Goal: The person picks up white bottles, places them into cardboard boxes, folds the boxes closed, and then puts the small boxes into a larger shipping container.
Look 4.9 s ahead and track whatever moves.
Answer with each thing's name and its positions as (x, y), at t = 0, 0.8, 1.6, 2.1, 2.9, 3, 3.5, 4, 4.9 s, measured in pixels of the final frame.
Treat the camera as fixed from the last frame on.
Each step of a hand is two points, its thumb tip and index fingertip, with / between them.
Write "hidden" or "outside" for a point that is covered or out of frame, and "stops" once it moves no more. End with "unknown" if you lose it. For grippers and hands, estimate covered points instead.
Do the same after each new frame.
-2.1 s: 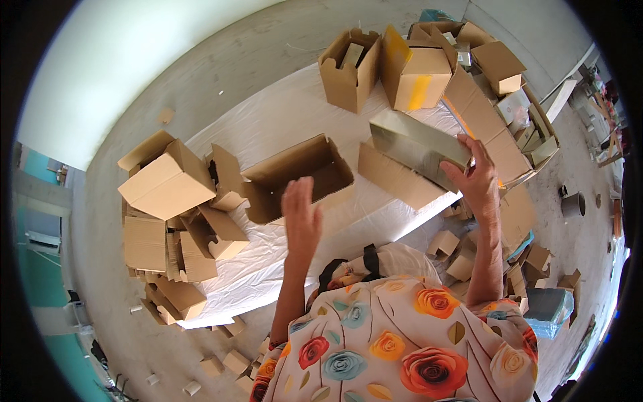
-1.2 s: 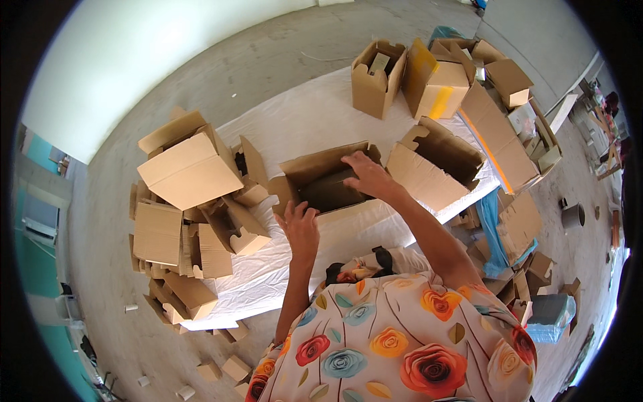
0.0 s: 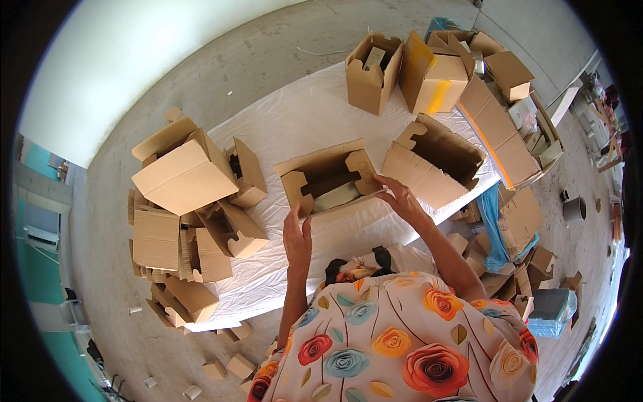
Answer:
narrow cardboard box: (330, 185) (330, 182) (330, 183) (296, 156) (275, 136) stops
narrow cardboard box: (434, 161) (434, 161) (434, 161) (434, 161) (433, 160) (424, 160) (371, 183) (358, 191) (361, 190)
left hand: (309, 221)/(299, 206) (306, 203)/(277, 165) (305, 206)/(290, 187) (302, 192)/(279, 178) (300, 175)/(274, 164) (323, 185)/(322, 168) (355, 203)/(354, 189) (347, 222)/(323, 183) (334, 220)/(316, 198)
right hand: (380, 196)/(377, 176) (375, 188)/(372, 167) (376, 180)/(369, 179) (325, 138)/(331, 123) (435, 188)/(432, 178) (423, 188)/(416, 184) (387, 197)/(391, 181) (387, 201)/(411, 167) (375, 82)/(369, 75)

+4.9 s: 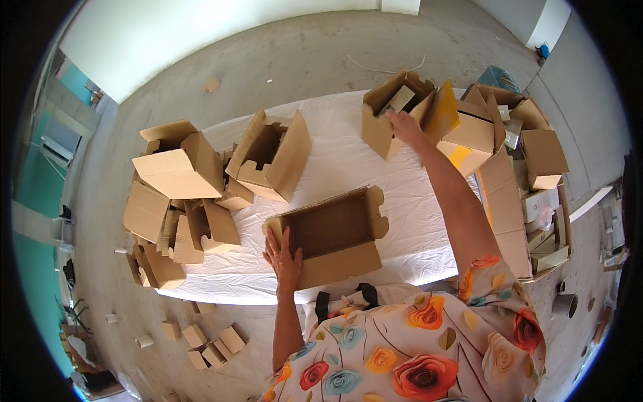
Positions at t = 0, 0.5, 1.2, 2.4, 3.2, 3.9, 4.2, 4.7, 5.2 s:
narrow cardboard box: (330, 236) (324, 226) (326, 223) (326, 226) (326, 227) (325, 233) (326, 232) (318, 222) (323, 222)
narrow cardboard box: (396, 114) (390, 109) (418, 169) (394, 232) stops
pale green product carton: (400, 99) (400, 99) (400, 99) (446, 172) (317, 240) stops
left hand: (300, 252)/(288, 228) (294, 248)/(283, 224) (293, 244)/(284, 221) (293, 246)/(287, 222) (288, 244)/(283, 215) (291, 245)/(287, 216) (291, 245)/(286, 216) (279, 240)/(266, 221) (286, 243)/(289, 229)
right hand: (390, 125)/(387, 116) (380, 112)/(377, 95) (442, 199)/(442, 197) (453, 174)/(476, 158) (378, 227)/(391, 206) (374, 237)/(371, 214) (385, 245)/(369, 221) (369, 244)/(367, 220) (370, 243)/(367, 220)

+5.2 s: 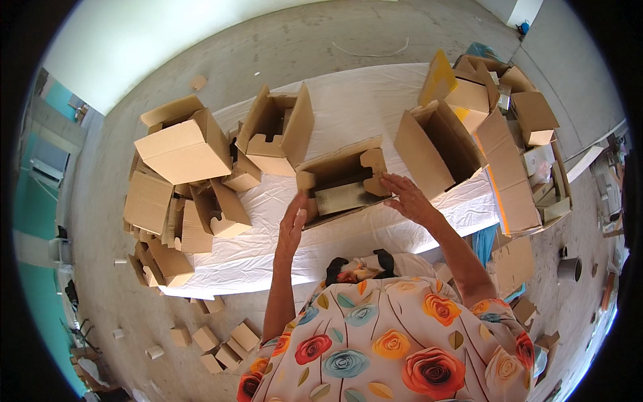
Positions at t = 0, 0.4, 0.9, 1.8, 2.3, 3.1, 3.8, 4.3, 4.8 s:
narrow cardboard box: (342, 184) (343, 187) (343, 188) (274, 194) (266, 193) stops
narrow cardboard box: (439, 149) (439, 149) (439, 149) (439, 149) (439, 149) (439, 149) (424, 132) (434, 127) (435, 135)
cardboard box with yellow tape: (457, 90) (457, 90) (457, 90) (457, 90) (457, 90) (457, 90) (460, 92) (464, 114) (459, 116)
left hand: (304, 210)/(304, 198) (297, 196)/(292, 182) (305, 191)/(300, 180) (268, 222)/(257, 198) (273, 222)/(268, 204) (366, 193)/(357, 175) (366, 199)/(351, 180) stops
right hand: (387, 204)/(382, 181) (385, 197)/(384, 181) (381, 192)/(387, 171) (305, 210)/(313, 195) (437, 160)/(444, 142) (459, 135)/(459, 126) (462, 102)/(465, 98) (467, 142)/(470, 134) (462, 129)/(465, 114)

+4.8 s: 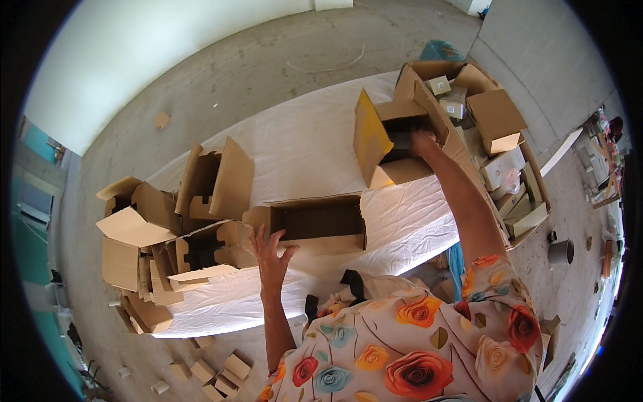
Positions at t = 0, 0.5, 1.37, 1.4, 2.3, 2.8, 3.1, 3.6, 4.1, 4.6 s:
narrow cardboard box: (311, 224) (309, 229) (292, 249) (292, 249) (296, 238) (309, 224) (308, 227) (307, 228) (310, 231) (312, 221)
white product carton: (404, 141) (416, 126) (297, 249) (298, 250) (287, 272) stops
left hand: (298, 248)/(283, 233) (297, 247)/(283, 232) (289, 260)/(290, 255) (289, 261)/(290, 256) (287, 256)/(284, 247) (273, 247)/(257, 229) (275, 246)/(263, 229) (266, 239)/(261, 231) (274, 243)/(281, 238) (266, 229)/(274, 226)
right hand: (412, 149)/(414, 130) (422, 126)/(437, 94) (324, 233)/(341, 206) (326, 233)/(340, 208) (358, 247)/(357, 226) (356, 229)/(371, 192) (357, 225)/(367, 181) (359, 236)/(359, 222) (361, 253)/(362, 249) (355, 238)/(369, 192)

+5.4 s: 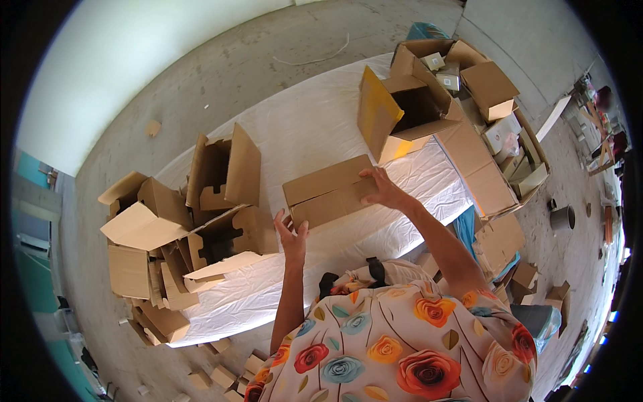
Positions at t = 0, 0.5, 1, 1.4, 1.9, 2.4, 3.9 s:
narrow cardboard box: (330, 192) (306, 166) (284, 161) stops
cardboard box with yellow tape: (405, 115) (405, 115) (405, 115) (403, 113) (405, 146) (384, 183) (404, 205)
left hand: (305, 223)/(288, 211) (287, 197)/(270, 177) (304, 221)/(301, 205) (326, 221)/(329, 209) (351, 226)/(358, 213) (352, 211)/(351, 204) (385, 228)/(358, 205)
right hand: (366, 205)/(363, 164) (335, 187)/(339, 152) (378, 123)/(395, 96) (407, 155)/(407, 129) (398, 177)/(395, 177) (377, 234)/(381, 218) (439, 200)/(438, 200)

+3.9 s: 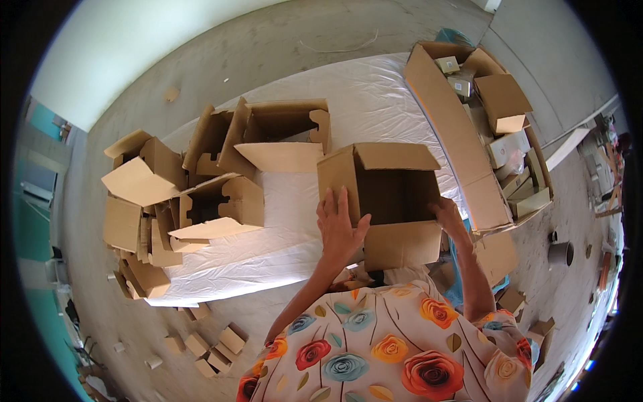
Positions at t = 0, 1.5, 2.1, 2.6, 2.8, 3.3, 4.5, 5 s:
cardboard box with yellow tape: (392, 201) (323, 219) (323, 219) (324, 218) (323, 217) (325, 218) (324, 215) (319, 214)
white product carton: hidden (305, 138) (298, 139) (297, 128) (333, 147) (333, 232) (322, 241) (322, 241)
left hand: (365, 218)/(342, 190) (297, 253)/(269, 236) unknown
right hand: (429, 203)/(429, 203) (334, 141)/(320, 122) (327, 144)/(306, 120) (322, 121)/(318, 91) (384, 138)/(387, 101) (364, 207)/(364, 178) (386, 181)/(395, 150) (365, 220)/(350, 197)

